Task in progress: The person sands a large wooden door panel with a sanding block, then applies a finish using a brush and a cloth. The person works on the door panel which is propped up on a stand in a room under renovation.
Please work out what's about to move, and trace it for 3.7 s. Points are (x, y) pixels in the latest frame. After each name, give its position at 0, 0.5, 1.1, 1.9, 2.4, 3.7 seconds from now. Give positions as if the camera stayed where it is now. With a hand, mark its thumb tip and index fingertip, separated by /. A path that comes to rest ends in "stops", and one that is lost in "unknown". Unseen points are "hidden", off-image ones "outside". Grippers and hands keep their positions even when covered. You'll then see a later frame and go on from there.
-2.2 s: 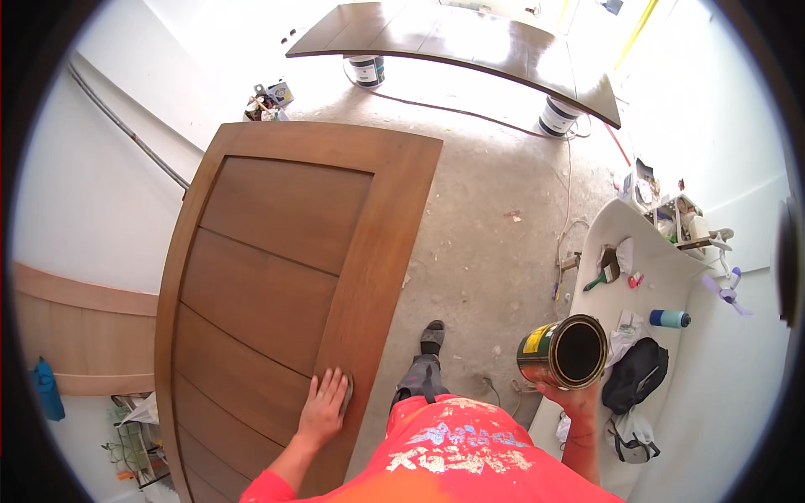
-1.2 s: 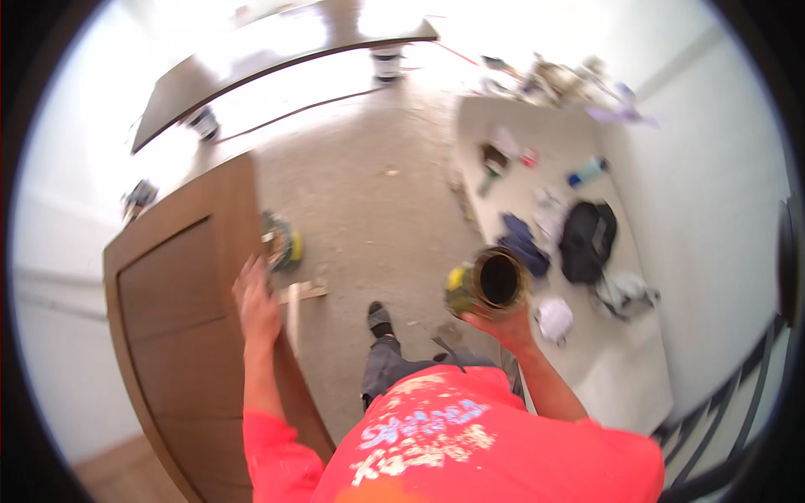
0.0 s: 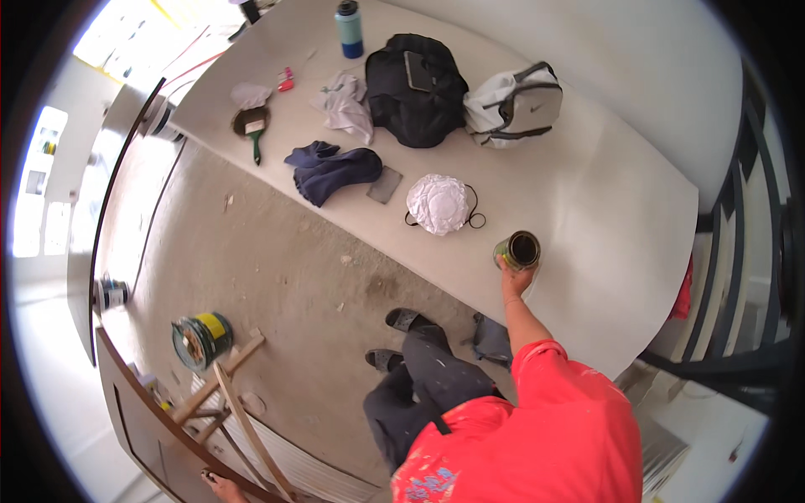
open tin can with yellow label: (518, 251) (524, 243) (523, 228) hidden hidden hidden
brown stained wiping cloth: (209, 477) (199, 456) outside (139, 383) (110, 350) (102, 347)
left hand: (205, 475)/(199, 474) (201, 457)/(194, 456) outside (143, 383)/(133, 389) (116, 349)/(107, 357) (105, 339)/(101, 360)
right hand: (496, 255)/(527, 249) (506, 241)/(525, 240) (502, 247)/(515, 255) (356, 266)/(371, 257) (284, 224)/(299, 217) (211, 174)/(224, 169)

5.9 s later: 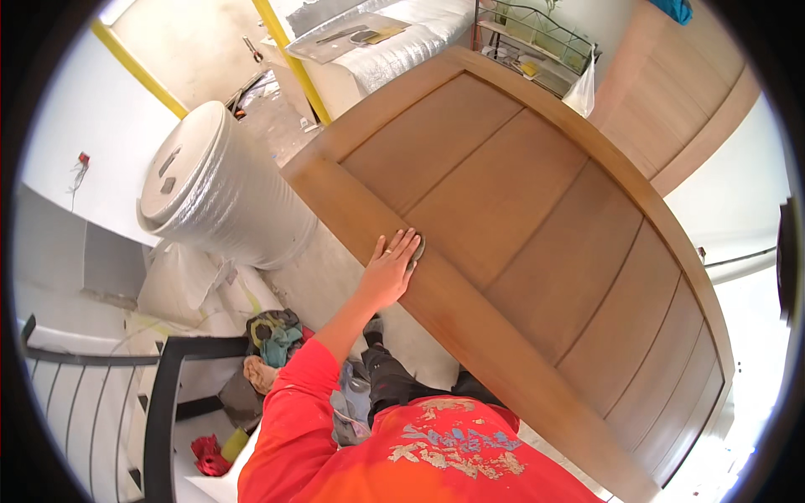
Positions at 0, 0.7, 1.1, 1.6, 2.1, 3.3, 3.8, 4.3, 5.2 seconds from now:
brown stained wiping cloth: (416, 248) (323, 160) (273, 147) (324, 171) (331, 168) (425, 292) (269, 175) (320, 89) (452, 72)
left hand: (415, 266)/(419, 240) (316, 169)/(322, 151) (267, 148)/(278, 152) (317, 186)/(324, 161) (322, 182)/(334, 157) (408, 292)/(428, 270) (270, 175)/(275, 169) (318, 89)/(325, 89) (445, 74)/(460, 70)
right hand: (511, 402)/(509, 405) (428, 408)/(429, 415) (416, 429)/(415, 437) (411, 438)/(410, 444) (395, 435)/(395, 441) (414, 433)/(413, 436) (419, 422)/(416, 426) (414, 385)/(413, 392) (263, 337)/(259, 342)

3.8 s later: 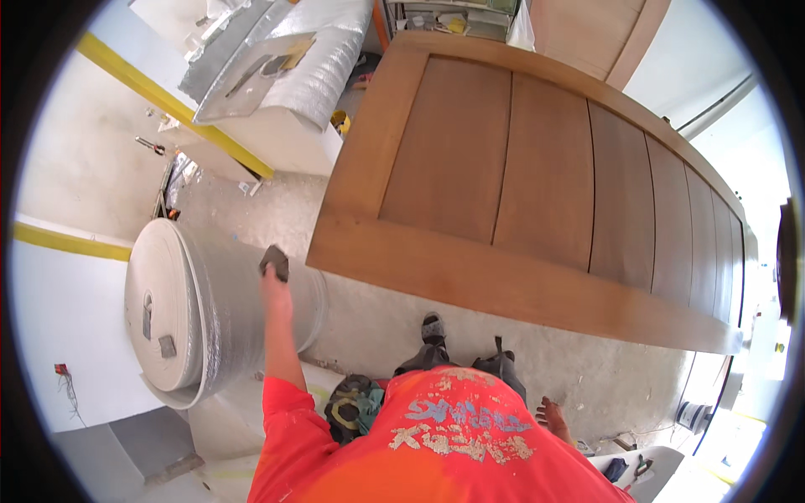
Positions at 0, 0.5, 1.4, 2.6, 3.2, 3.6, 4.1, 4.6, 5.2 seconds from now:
brown stained wiping cloth: (274, 263) (286, 136) (413, 57) (412, 39) (395, 142) (325, 286) (435, 39) (416, 129) (337, 244)
left hand: (277, 263)/(276, 252) (287, 137)/(291, 133) (405, 62)/(420, 52) (409, 38)/(417, 37) (382, 141)/(410, 133) (320, 269)/(348, 280) (431, 41)/(442, 37) (401, 128)/(428, 121) (328, 230)/(353, 233)
right hand: (544, 399)/(540, 403) (525, 372)/(523, 377) (372, 423)/(368, 428) (359, 372)/(354, 375) (341, 354)/(336, 355) (346, 363)/(339, 364) (338, 357)/(332, 359) (339, 351)/(335, 351) (341, 369)/(338, 369)

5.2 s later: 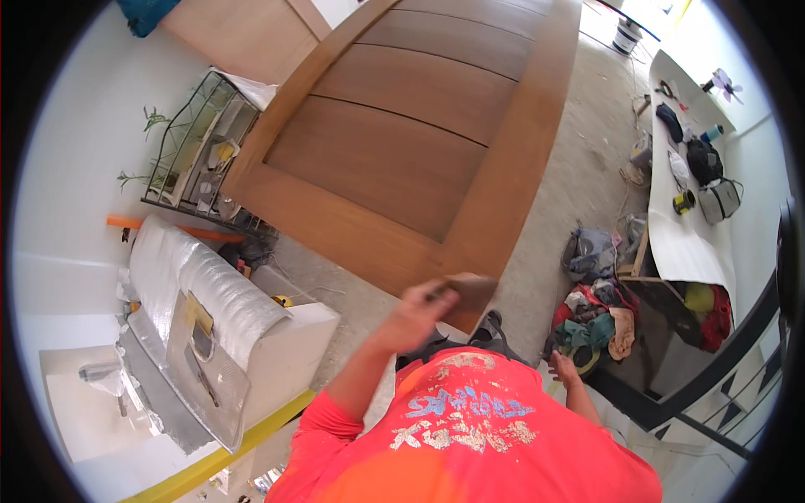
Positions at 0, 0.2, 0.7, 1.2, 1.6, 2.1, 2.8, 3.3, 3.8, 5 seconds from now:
brown stained wiping cloth: (465, 299) (292, 222) (272, 179) (493, 287) (327, 237) (245, 203) (475, 327) (368, 373) (394, 366) (497, 370)
left hand: (449, 306)/(456, 280) (292, 228)/(285, 213) (274, 190)/(270, 168) (478, 308)/(494, 281) (318, 245)/(317, 228) (248, 210)/(242, 191) (455, 340)/(453, 318) (368, 384)/(354, 380) (414, 379)/(388, 380) (498, 387)/(479, 369)
right hand: (552, 350)/(549, 357) (550, 354)/(546, 361) (544, 344)/(541, 351) (544, 347)/(540, 354) (565, 352)/(560, 358) (564, 356)/(560, 364) (581, 318)/(573, 301) (713, 375)/(699, 371) (734, 337)/(718, 346) (754, 352)/(743, 355)

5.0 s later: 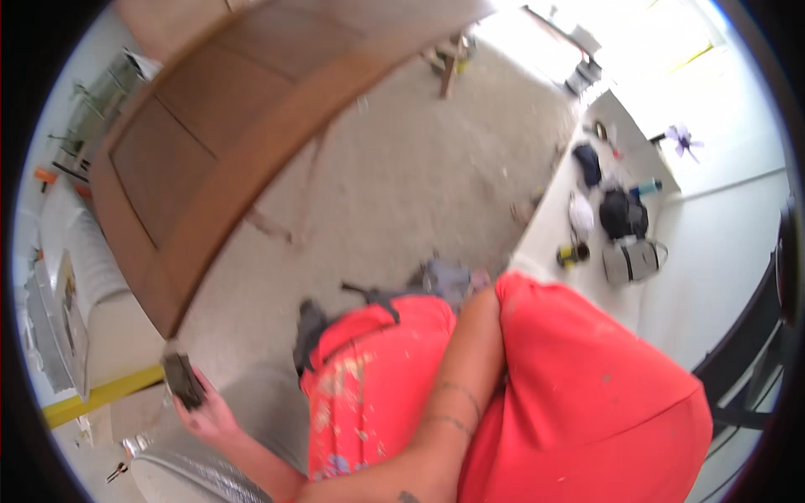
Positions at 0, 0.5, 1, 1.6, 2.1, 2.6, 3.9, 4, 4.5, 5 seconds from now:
brown stained wiping cloth: (184, 380) (134, 359) (151, 316) (229, 178) (372, 54) (472, 12) (463, 41) (459, 49) (524, 40) (543, 69)
left hand: (172, 393)/(170, 372) (141, 359)/(136, 355) (162, 322)/(144, 318) (238, 196)/(211, 185) (366, 68)/(350, 52) (465, 15)/(459, 6) (449, 52)/(440, 40) (452, 67)/(437, 52) (513, 44)/(516, 38) (541, 67)/(537, 71)
right hand: outside (332, 276)/(317, 291) (503, 257)/(505, 267) (518, 199)/(516, 214) (542, 198)/(537, 212) (552, 193)/(543, 205) (571, 146)/(565, 155) (572, 140)/(565, 148) (564, 162)/(557, 169) (579, 160)/(570, 165)

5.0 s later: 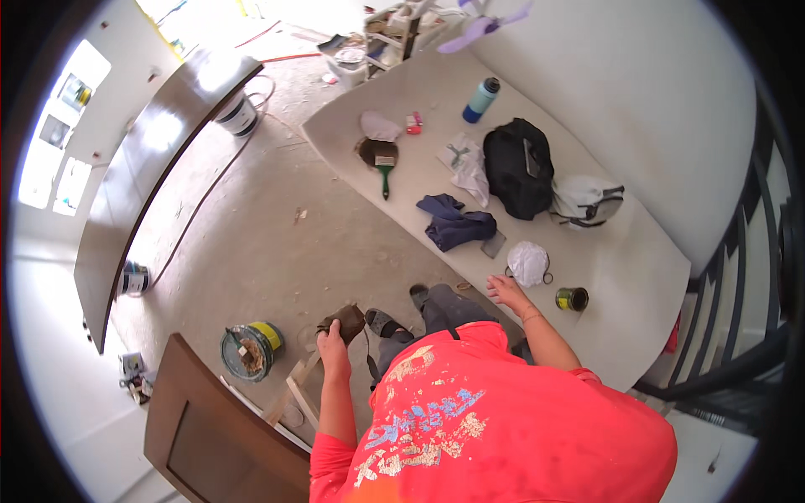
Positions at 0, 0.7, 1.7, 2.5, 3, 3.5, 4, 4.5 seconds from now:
brown stained wiping cloth: (343, 324) (358, 253) (516, 286) (569, 295) (575, 294) stops
left hand: (332, 321)/(336, 320) (348, 251)/(349, 257) (502, 282)/(497, 283) (371, 331)/(365, 333) (423, 326)/(412, 329) (440, 282)/(445, 281) (372, 394)/(366, 400) (348, 343)/(341, 346)
right hand: (490, 277)/(488, 282) (486, 249)/(487, 255) (522, 300)/(517, 296) (566, 305)/(566, 306) (566, 308)/(571, 309) (494, 279)/(494, 266) (479, 267)/(479, 268) (415, 210)/(417, 212)

